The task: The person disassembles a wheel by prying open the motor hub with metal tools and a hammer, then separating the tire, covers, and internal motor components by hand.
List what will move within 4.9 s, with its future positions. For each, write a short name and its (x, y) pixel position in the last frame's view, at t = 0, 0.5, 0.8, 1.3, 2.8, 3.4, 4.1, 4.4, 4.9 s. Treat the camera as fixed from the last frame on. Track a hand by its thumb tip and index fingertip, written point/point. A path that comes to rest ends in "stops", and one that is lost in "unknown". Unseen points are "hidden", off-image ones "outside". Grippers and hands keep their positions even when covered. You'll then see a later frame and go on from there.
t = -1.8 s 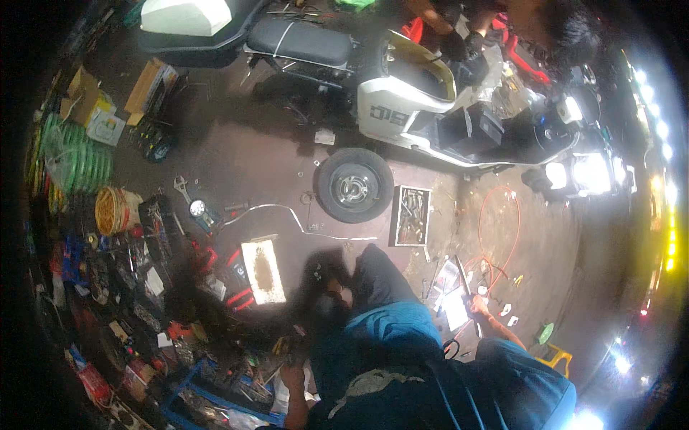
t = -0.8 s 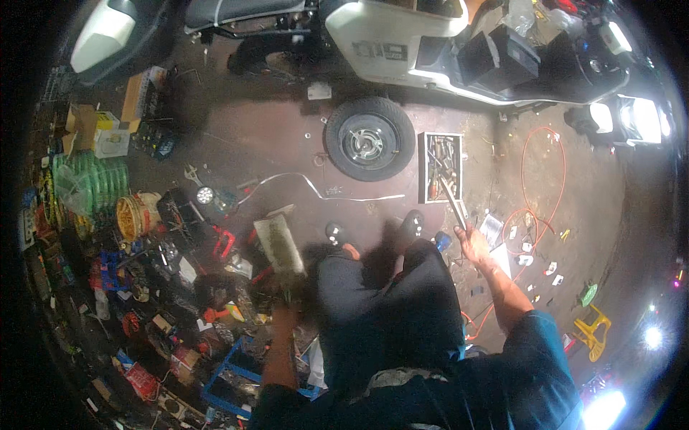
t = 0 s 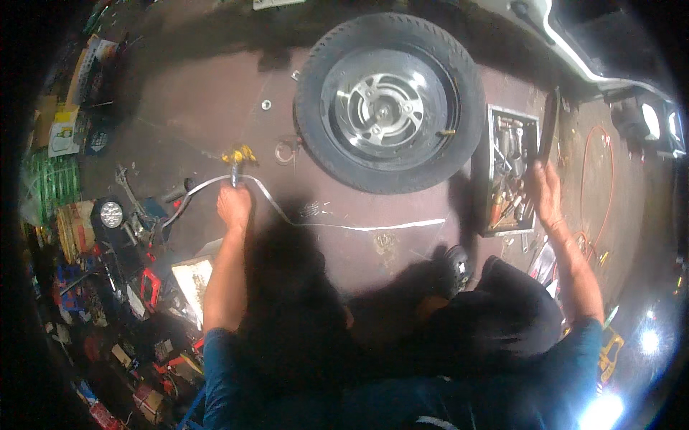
yellow-headed claw hammer: (236, 174) (246, 191) stops
flat steel tire lever: (548, 134) (340, 128) (336, 196) (371, 221) (220, 166) (271, 185) (357, 216) (381, 207) (379, 204)
flat steel tire lever: (548, 134) (338, 119) (336, 197) (307, 175) (216, 164) (219, 182) stops
scooter wheel with tire and hub motor: (389, 104) (389, 104) (389, 104) (389, 104) (389, 104) (389, 104) (397, 116) stops
left hand: (243, 188)/(232, 187) (342, 206)/(355, 197) (320, 247)/(322, 242) (309, 226)/(308, 224) (233, 188)/(230, 196) (259, 231)/(253, 210) (354, 248)/(348, 230) (375, 233)/(370, 211) (376, 235)/(372, 214)
right hand: (538, 163)/(528, 163) (337, 157)/(326, 171) (329, 217)/(327, 217) (395, 247)/(394, 242) (485, 56)/(503, 49) (457, 64)/(453, 60) (470, 62)/(465, 62) (469, 61)/(461, 58) (474, 79)/(465, 75)

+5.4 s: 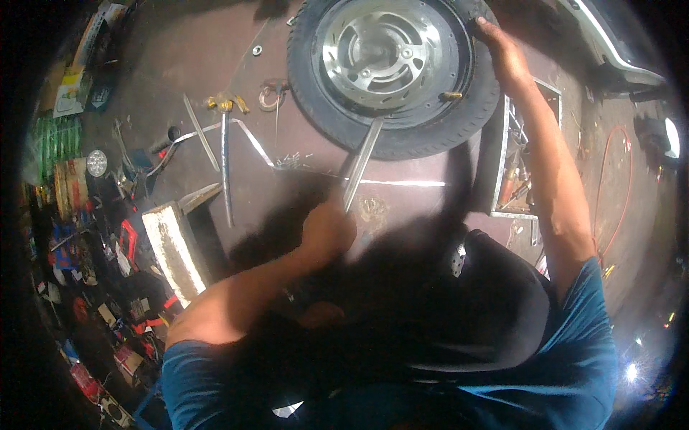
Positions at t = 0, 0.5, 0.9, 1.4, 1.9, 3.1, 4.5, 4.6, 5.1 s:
flat steel tire lever: (361, 169) (363, 170) (321, 153) (296, 44) outside hidden hidden hidden hidden
flat steel tire lever: (200, 132) (200, 132) (200, 132) hidden hidden hidden (201, 130) (264, 127) (321, 159)
scooter wheel with tire and hub motor: (394, 62) (385, 59) (408, 51) (438, 28) (405, 49) (414, 51) (396, 67) (403, 66) (389, 69)
left hand: (349, 216)/(340, 198) (358, 212)/(348, 196) (299, 214)/(293, 189) unknown
right hand: (482, 20)/(473, 23) (482, 28)/(477, 33) (486, 35)/(511, 14) (376, 72)/(395, 66) (481, 0)/(488, 13) (465, 25)/(490, 3) outside outside outside

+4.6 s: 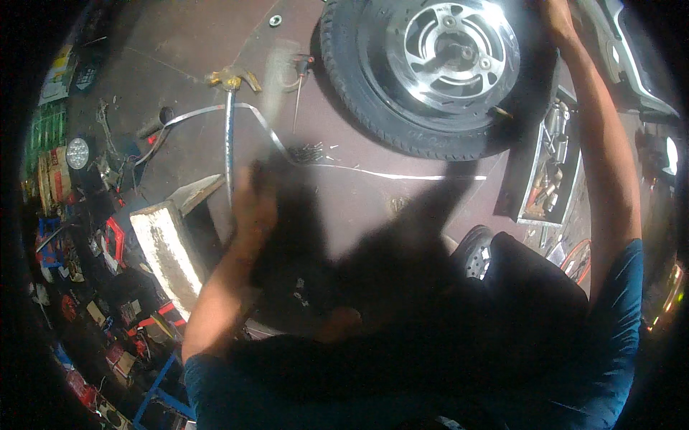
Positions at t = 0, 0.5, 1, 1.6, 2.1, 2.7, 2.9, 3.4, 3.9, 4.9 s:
flat steel tire lever: hidden hidden hidden hidden outside outside outside (573, 0) outside outside
flat steel tire lever: (274, 113) (355, 155) (346, 152) (358, 154) (354, 151) (359, 160) (360, 161) (360, 161) (360, 161) (365, 164)
scooter wheel with tire and hub motor: (439, 56) (431, 58) (428, 57) (430, 60) (434, 62) (425, 51) (426, 50) (427, 52) (426, 50) (419, 32)
left hand: (275, 175)/(260, 161) (322, 211)/(310, 192) (310, 208)/(301, 203) (337, 200)/(323, 192) (340, 213)/(326, 204) (347, 209)/(336, 209) (344, 213)/(332, 213) (343, 211)/(332, 211) (341, 209)/(330, 207) (355, 210)/(346, 210)

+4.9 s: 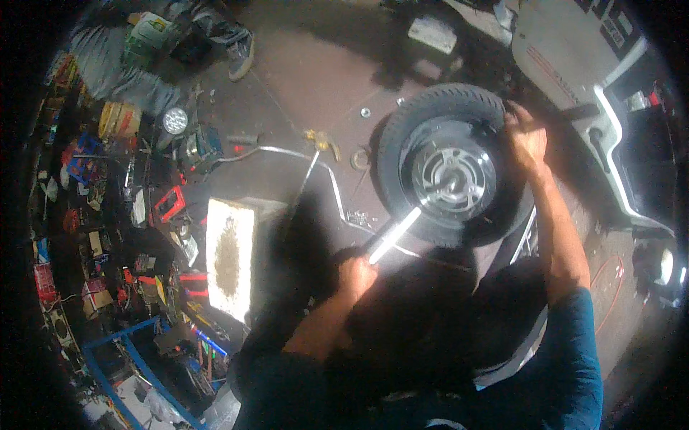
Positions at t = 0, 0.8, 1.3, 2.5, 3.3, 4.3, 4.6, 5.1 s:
flat steel tire lever: (558, 118) (551, 116) (545, 113) (541, 96) (526, 93) (522, 103) (516, 104) (515, 104)
flat steel tire lever: (393, 236) (398, 237) (387, 237) (388, 226) (379, 224) stops
scooter wheel with tire and hub motor: (453, 166) (451, 172) (452, 168) (461, 175) stops
left hand: (375, 265)/(368, 263) (380, 263)/(374, 262) (368, 265)/(361, 263) (372, 252)/(365, 250) (366, 249)/(352, 248) (366, 251)/(356, 249) stops
right hand: (510, 116)/(513, 104) (511, 115)/(511, 106) (500, 124)/(508, 105) (508, 117)/(512, 115) (507, 120)/(509, 117) (507, 121)/(510, 114) (508, 124)/(508, 117) (508, 120)/(509, 111)

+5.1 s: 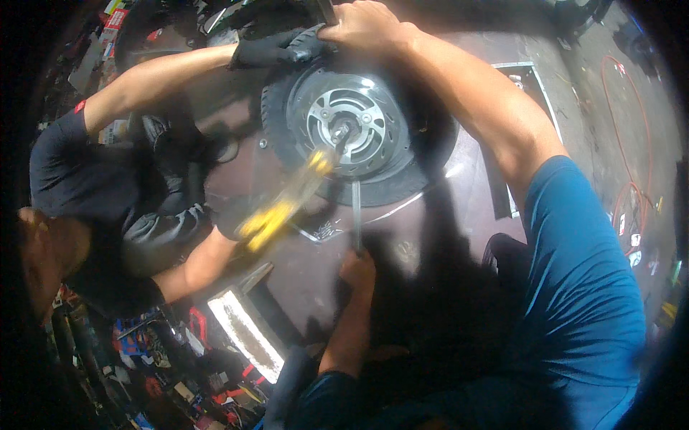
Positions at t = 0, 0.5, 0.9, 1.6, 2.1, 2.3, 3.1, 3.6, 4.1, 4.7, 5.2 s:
flat steel tire lever: (325, 13) (328, 14) (322, 13) hidden hidden hidden hidden outside (527, 175) (416, 253) (416, 253)
flat steel tire lever: (356, 219) (357, 217) (357, 218) (357, 223) (358, 213) (358, 215) (360, 213) (357, 242) (372, 256) stops
left hand: (363, 246)/(357, 253) (370, 240)/(356, 248) (369, 241)/(357, 249) (369, 256)/(356, 263) (365, 241)/(356, 247) (364, 243)/(355, 248) (362, 239)/(355, 244) (371, 268)/(357, 271) (359, 189)/(328, 184) (290, 154)/(287, 151) (305, 128)/(311, 128)
right hand: (328, 32)/(337, 24) (324, 28)/(335, 23) (319, 30)/(331, 28) (335, 26)/(341, 28) (340, 30)/(341, 29) (344, 30)/(345, 29) (348, 6)/(353, 11) outside/(355, 4) (487, 179)/(480, 187) (452, 185)/(454, 185) (389, 121)/(392, 108)

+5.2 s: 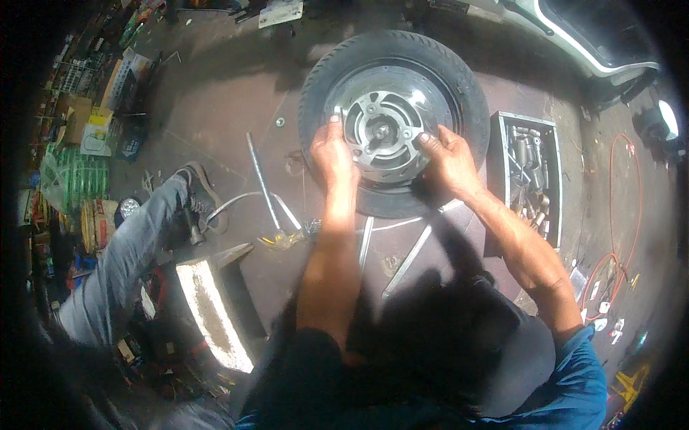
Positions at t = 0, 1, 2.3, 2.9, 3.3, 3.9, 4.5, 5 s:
scooter wheel with tire and hub motor: (394, 123) (394, 123) (394, 123) (394, 123) (394, 123) (397, 124) (385, 126) (415, 148)
round motor cover with brake disc: (383, 131) (335, 270) (376, 283) (367, 235) (236, 192) (233, 182) stops
left hand: (336, 120)/(341, 122) (275, 219)/(300, 210) (319, 213)/(351, 229) (330, 243)/(334, 227) (226, 216)/(233, 203) (230, 189)/(234, 184) (271, 116)/(291, 118) (258, 141)/(281, 124)
right hand: (422, 139)/(425, 128) (419, 261)/(405, 238) (410, 280)/(397, 284) (384, 247)/(378, 246) (488, 148)/(501, 122) (501, 91)/(495, 111) (497, 94)/(476, 108) (553, 68)/(524, 61)

